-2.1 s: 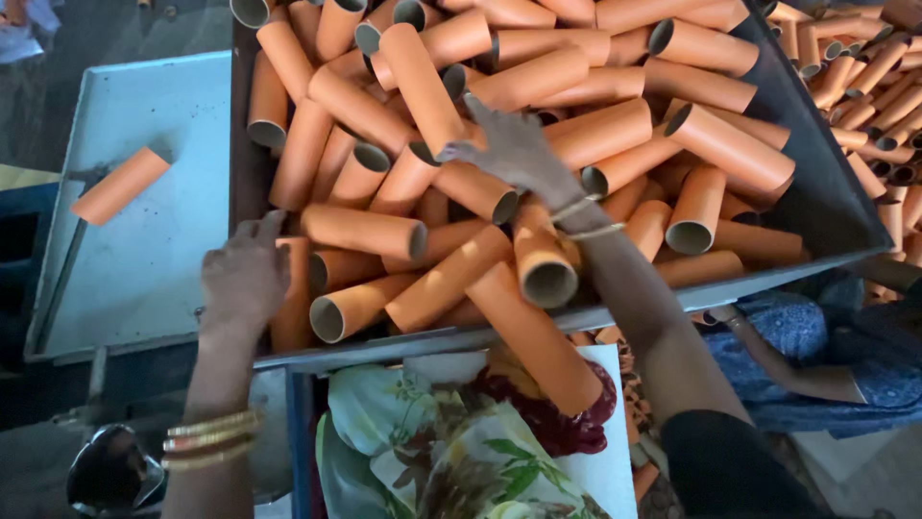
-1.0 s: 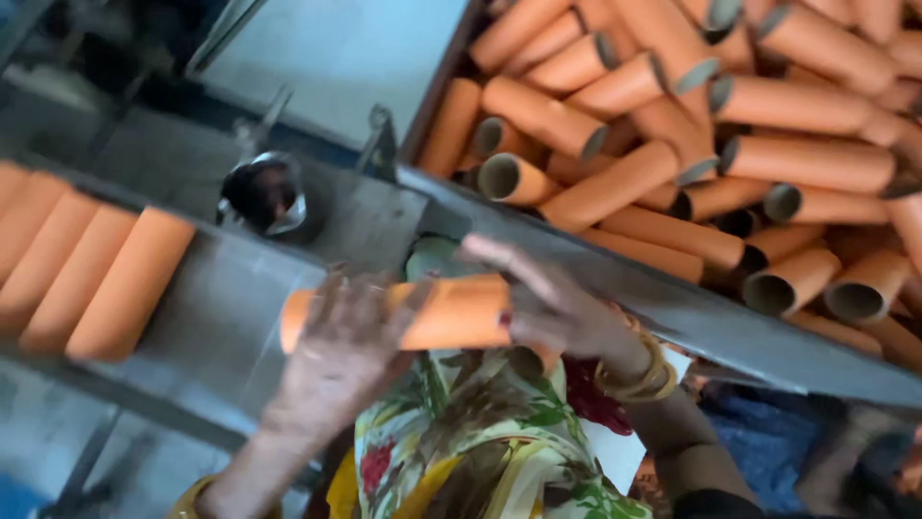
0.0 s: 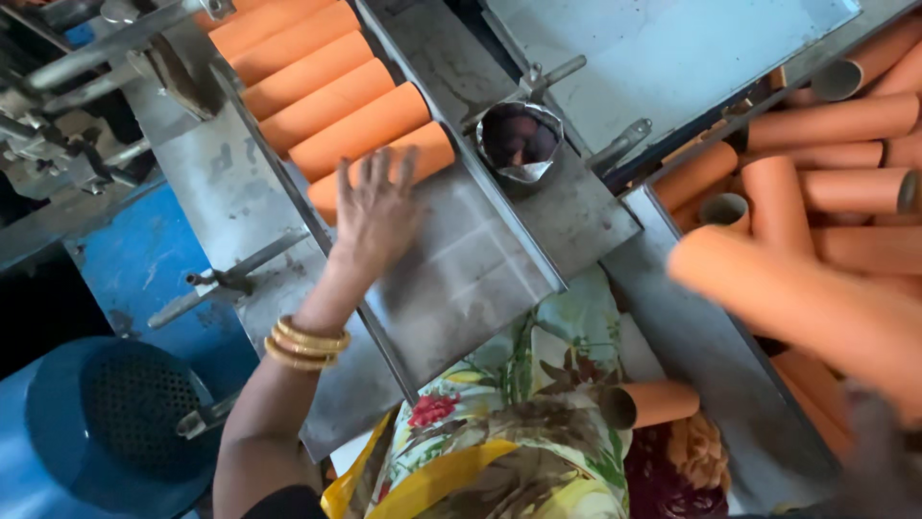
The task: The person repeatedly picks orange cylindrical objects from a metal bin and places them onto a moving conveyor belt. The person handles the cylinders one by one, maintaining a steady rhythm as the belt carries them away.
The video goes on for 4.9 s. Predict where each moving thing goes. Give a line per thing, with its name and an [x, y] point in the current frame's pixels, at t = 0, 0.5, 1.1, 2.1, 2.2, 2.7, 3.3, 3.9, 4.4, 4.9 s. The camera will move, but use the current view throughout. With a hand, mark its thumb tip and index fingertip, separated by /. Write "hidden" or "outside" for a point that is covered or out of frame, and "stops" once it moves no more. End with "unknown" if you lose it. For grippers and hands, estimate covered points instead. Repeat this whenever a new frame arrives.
orange cardboard tube: [382, 173] [373, 114] [373, 114] [373, 114] [373, 114] [373, 114] [373, 114] [373, 114] hidden hidden
orange cardboard tube: [807, 310] [495, 266] [404, 189] [372, 117] stops
orange cardboard tube: [651, 404] [643, 398] [701, 386] [411, 168] [363, 98] stops
orange cardboard tube: hidden hidden hidden [843, 182] [822, 180] [457, 207] [386, 174] [402, 132] stops
orange cardboard tube: hidden hidden hidden hidden hidden hidden [808, 202] [457, 212] [415, 182] [382, 148]
orange cardboard tube: hidden hidden hidden hidden hidden hidden [783, 246] [475, 262] [435, 224] [422, 200]
left hand: [430, 203]/[413, 139] [489, 304]/[513, 228] [495, 259]/[492, 190] [469, 223]/[473, 150] [524, 257]/[555, 201] [449, 246]/[452, 168] [418, 208]/[385, 157] [460, 281]/[441, 194] [433, 258]/[409, 189] [431, 244]/[400, 180]
right hand: [778, 319]/[770, 261] [615, 388]/[621, 332] [697, 410]/[729, 353] [813, 244]/[890, 196] [799, 263]/[877, 200] [726, 235]/[738, 199] [813, 231]/[817, 211] [508, 234]/[508, 204] [755, 135]/[763, 119] [758, 170]/[769, 166]

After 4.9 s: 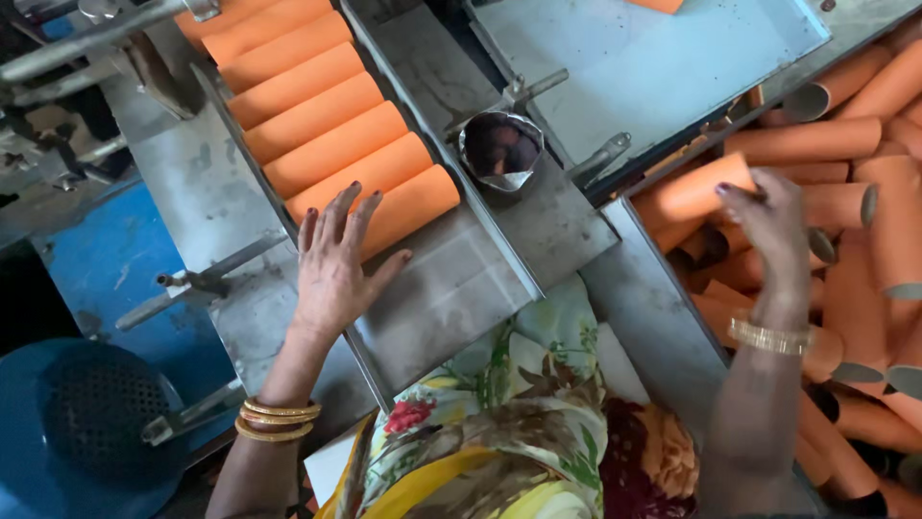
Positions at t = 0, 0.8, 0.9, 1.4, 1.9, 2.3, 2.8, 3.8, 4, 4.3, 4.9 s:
orange cardboard tube: [396, 212] [370, 186] [370, 186] [370, 186] [370, 186] [370, 186] [370, 186] hidden hidden hidden hidden
orange cardboard tube: [699, 190] [450, 230] [430, 222] [433, 205] [298, 187] stops
orange cardboard tube: hidden hidden [796, 199] [795, 213] [624, 278] [420, 244] [351, 166] stops
orange cardboard tube: hidden hidden hidden hidden [635, 224] [566, 316] [549, 337] [396, 240] [365, 206] stops
orange cardboard tube: hidden hidden hidden hidden hidden hidden [684, 273] [689, 241] [728, 232] [645, 259] [393, 239]
left hand: [404, 257]/[372, 193] [417, 278]/[408, 206] [401, 269]/[386, 201] [408, 253]/[389, 197] [520, 334]/[509, 248] [420, 285]/[421, 211] [540, 380]/[547, 280] [437, 282]/[430, 222] [448, 288]/[442, 229] [525, 334]/[538, 261] [402, 275]/[390, 205]
right hand: [722, 187]/[733, 183] [770, 193]/[824, 146] [802, 202]/[873, 158] [839, 220]/[899, 180] [721, 292]/[730, 265] [635, 295]/[652, 263] [601, 335]/[610, 325] [671, 236]/[674, 212] [731, 224]/[765, 193] [706, 296]/[743, 261] [712, 293]/[705, 256]

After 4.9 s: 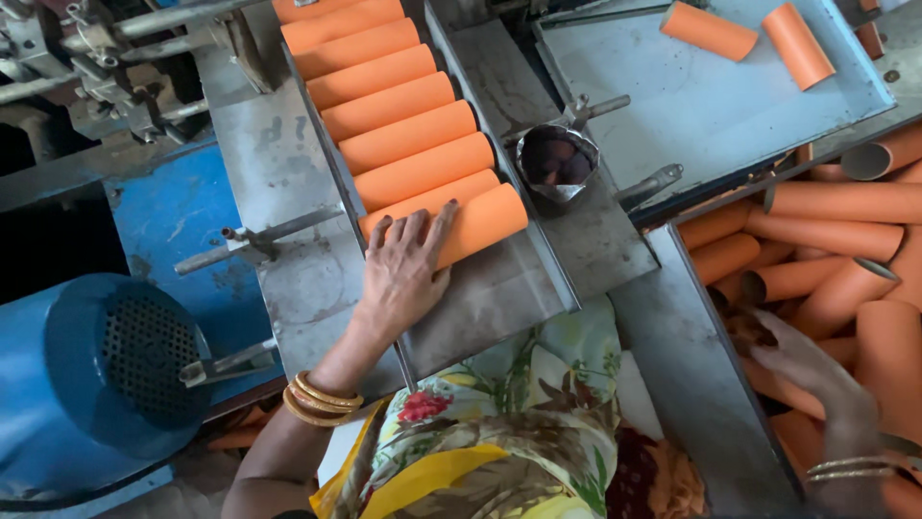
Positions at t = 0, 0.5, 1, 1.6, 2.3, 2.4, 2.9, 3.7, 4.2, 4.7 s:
orange cardboard tube: [461, 231] [467, 231] [592, 226] [592, 226] [592, 226] [592, 226] [592, 226] [592, 226] [592, 226] hidden
orange cardboard tube: hidden [760, 339] [662, 363] [485, 253] [466, 216] stops
orange cardboard tube: hidden hidden hidden hidden [890, 434] [870, 376] [670, 280] [516, 220] [565, 214] [553, 191]
orange cardboard tube: hidden hidden hidden [847, 315] outside outside [678, 342] [655, 320] [506, 242] [483, 224]
left hand: [448, 270]/[452, 201] [460, 264]/[459, 207] [583, 379]/[625, 307] [460, 287]/[471, 220] [508, 293]/[520, 232] [544, 316]/[566, 250] [507, 306]/[528, 221] [445, 247]/[434, 186] [468, 281]/[455, 197] [459, 263]/[451, 194]
right hand: [744, 345]/[741, 307] [748, 336]/[778, 303] [627, 417]/[672, 321] [861, 313]/[906, 288] outside outside [675, 354]/[675, 339] [665, 343]/[670, 336] [543, 233]/[540, 218] [784, 255]/[812, 224]

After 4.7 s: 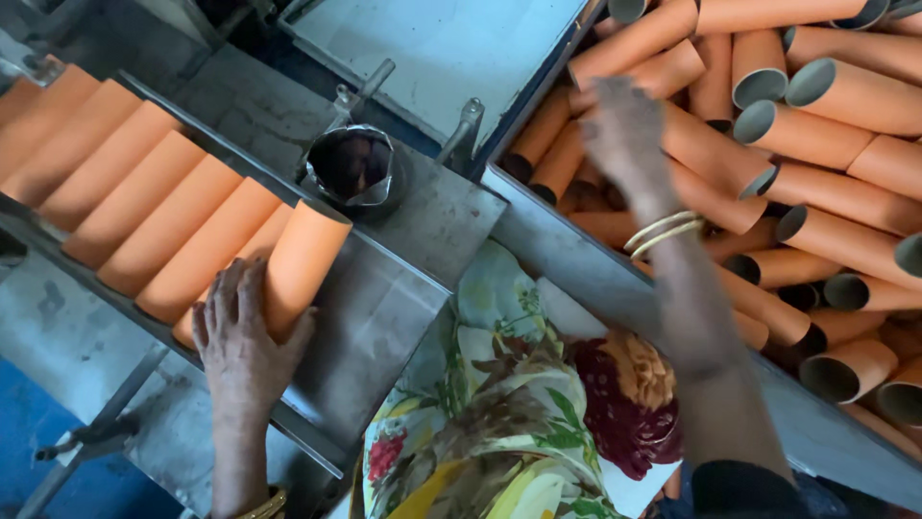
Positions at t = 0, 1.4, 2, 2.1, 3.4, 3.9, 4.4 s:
orange cardboard tube: [300, 271] [302, 289] [282, 269] [281, 272] [152, 316] stops
orange cardboard tube: hidden hidden [632, 159] [628, 160] [275, 298] [168, 263] [168, 263]
orange cardboard tube: hidden [632, 85] [642, 94] [645, 97] [507, 303] [418, 321] [290, 305]
orange cardboard tube: hidden hidden hidden hidden hidden [704, 244] [712, 206]
left hand: [311, 315]/[255, 260] [309, 333]/[260, 280] [299, 318]/[250, 276] [297, 316]/[249, 277] [306, 320]/[253, 263] [438, 358]/[405, 274] [328, 320]/[284, 268]
right hand: [587, 126]/[590, 88] [707, 180]/[743, 149] [680, 86]/[705, 53] [668, 89]/[703, 46] [562, 267]/[552, 257] [508, 294]/[494, 269] [670, 221]/[645, 202]

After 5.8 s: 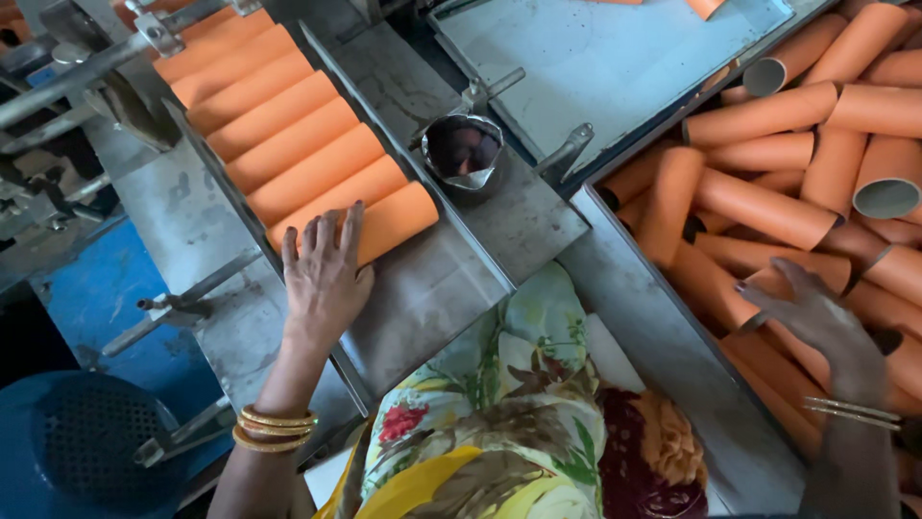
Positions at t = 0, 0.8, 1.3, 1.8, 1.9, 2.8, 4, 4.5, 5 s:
orange cardboard tube: [377, 228] [321, 187] [321, 187] [321, 187] [321, 187] [321, 187] hidden hidden hidden
orange cardboard tube: hidden [649, 312] [395, 254] [344, 220] stops
orange cardboard tube: hidden hidden hidden [761, 263] [689, 278] [381, 241] [323, 158] stops
orange cardboard tube: hidden [716, 213] [716, 213] [716, 213] [716, 213] [738, 190] [402, 236] [363, 172] [363, 172]
orange cardboard tube: [670, 205] [670, 205] [670, 205] [670, 205] [670, 205] [670, 205] [687, 185] [725, 161] [438, 251]
left hand: [370, 268]/[354, 201] [570, 370]/[603, 291] [411, 286]/[409, 213] [499, 314]/[503, 243] [541, 345]/[563, 271] [393, 276]/[377, 210] [390, 290]/[382, 211] [429, 282]/[423, 211] [425, 303]/[434, 224]
right hand: [748, 294]/[783, 263] [680, 386]/[723, 302] [725, 319]/[739, 275] [760, 312]/[838, 270] [714, 340]/[775, 283] [694, 238]/[729, 203] [666, 232]/[703, 185] [731, 217]/[785, 185] [731, 223]/[758, 174]

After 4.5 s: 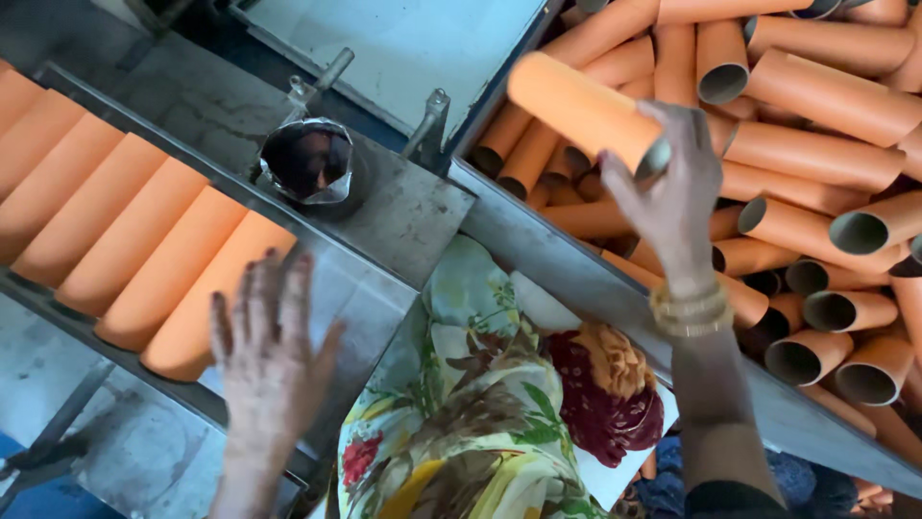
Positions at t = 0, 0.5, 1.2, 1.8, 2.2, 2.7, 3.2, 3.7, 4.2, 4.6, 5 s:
orange cardboard tube: [583, 112] [326, 309] [268, 286] [202, 277] stops
orange cardboard tube: [676, 65] [676, 65] [700, 56] [446, 226] [264, 291] [288, 271] [261, 276] [257, 267] stops
orange cardboard tube: [722, 61] [722, 61] [759, 39] [450, 298] [313, 343] [326, 327] [301, 316] stops
orange cardboard tube: hidden hidden hidden hidden hidden hidden [773, 122] [503, 292] [311, 318] [292, 308] [283, 322]
orange cardboard tube: hidden hidden hidden hidden hidden hidden [693, 162] [693, 162] [682, 154] [708, 160] [454, 339]
left hand: [342, 327]/[301, 259] [347, 349]/[318, 271] [289, 336]/[242, 290] [294, 349]/[232, 305] [335, 378]/[270, 305] [308, 379]/[262, 306] [285, 375]/[244, 313] [426, 365]/[422, 303] [315, 364]/[266, 305] [348, 351]/[302, 296] [418, 377]/[403, 299]
right hand: [608, 158]/[645, 115] [613, 158]/[621, 104] [723, 78]/[727, 58] [529, 267]/[532, 236] [354, 276]/[316, 272] [704, 124]/[736, 73] [778, 161]/[829, 129] [529, 330]/[535, 267] [700, 193]/[723, 146] [703, 187]/[743, 136] [514, 393]/[490, 298]

